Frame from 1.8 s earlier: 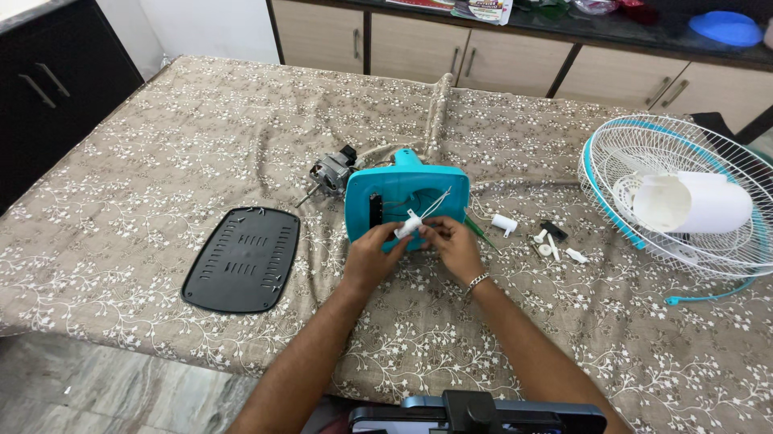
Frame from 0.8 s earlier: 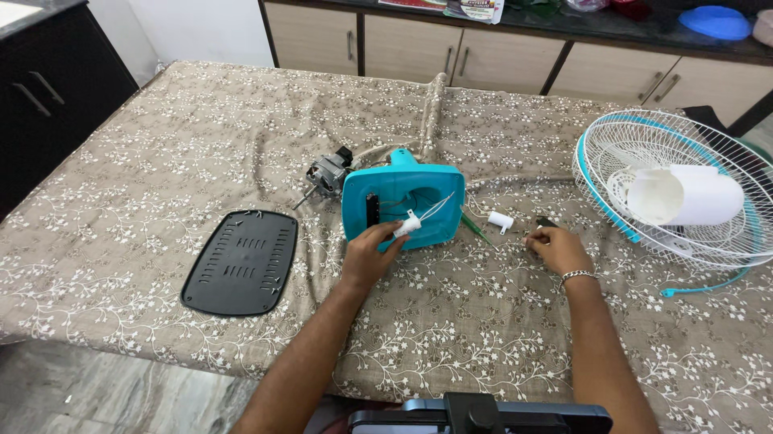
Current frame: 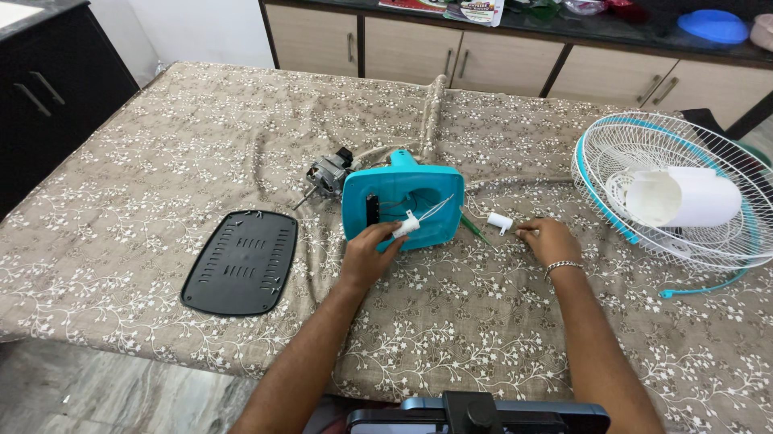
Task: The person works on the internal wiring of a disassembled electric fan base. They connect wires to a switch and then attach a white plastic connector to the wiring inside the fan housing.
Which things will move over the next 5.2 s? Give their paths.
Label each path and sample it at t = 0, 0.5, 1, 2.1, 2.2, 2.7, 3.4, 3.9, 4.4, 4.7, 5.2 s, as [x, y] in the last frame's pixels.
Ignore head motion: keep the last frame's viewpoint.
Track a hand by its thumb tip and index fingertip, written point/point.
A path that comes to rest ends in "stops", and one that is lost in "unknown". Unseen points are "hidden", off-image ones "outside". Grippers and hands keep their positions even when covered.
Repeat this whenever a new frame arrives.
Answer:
small metal screw: hidden hidden hidden hidden hidden [289, 242] [407, 218] [413, 217] [417, 217] [419, 217] hidden
left hand: [405, 239]/[398, 223] [406, 241]/[399, 226] [409, 240]/[397, 229] [266, 287]/[264, 282] [266, 286]/[264, 280] [284, 249]/[285, 242] [408, 224]/[403, 217] [413, 222]/[406, 215] [415, 226]/[411, 217] [419, 230]/[415, 219] [418, 232]/[402, 207]
right hand: [518, 234]/[517, 230] [511, 228]/[519, 226] [412, 231]/[406, 228] [401, 233]/[403, 231] [400, 234]/[403, 232] [399, 229]/[403, 226] [413, 218]/[422, 211] [417, 224]/[421, 215] [422, 223]/[417, 216] [424, 222]/[419, 219] [438, 216]/[433, 217]

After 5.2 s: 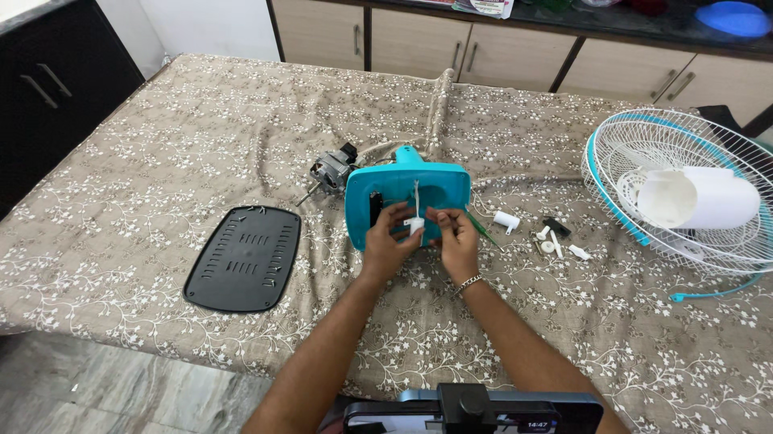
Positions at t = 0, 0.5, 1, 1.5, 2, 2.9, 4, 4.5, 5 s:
white cylindrical capacitor with wires: [415, 225] [416, 228] [411, 227] [413, 217] [408, 211] [402, 208] stops
left hand: [421, 231]/[405, 206] [423, 235]/[414, 208] [419, 231]/[410, 222] [417, 226]/[412, 205] [408, 214]/[406, 199] [394, 223]/[392, 195] stops
right hand: [442, 215]/[437, 216] [437, 220]/[434, 214] [425, 230]/[438, 233] [429, 220]/[444, 228] [422, 210]/[431, 218] [421, 201]/[435, 206] [420, 210]/[417, 200] [417, 203]/[414, 201] [414, 199]/[416, 197]

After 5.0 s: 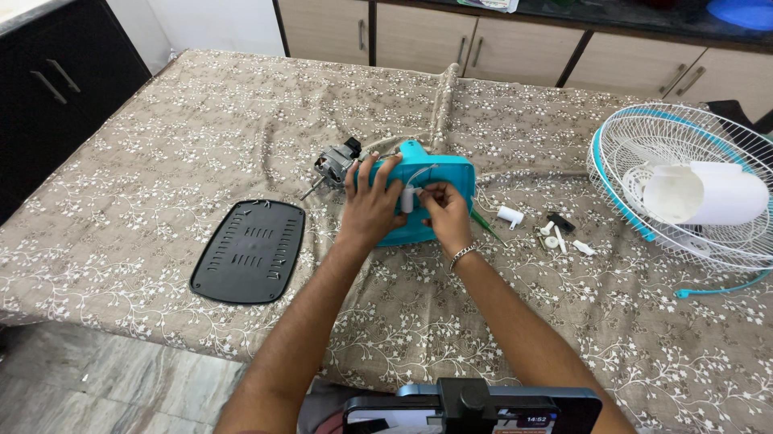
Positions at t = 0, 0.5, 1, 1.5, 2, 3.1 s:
green screwdriver: [484, 222] [484, 222] [484, 222] [483, 211] [492, 203] [438, 217]
right hand: [421, 192]/[423, 190] [419, 193]/[416, 186] [482, 178]/[489, 181] [484, 220]/[488, 208] [478, 202]/[488, 194] [426, 216]/[433, 205]

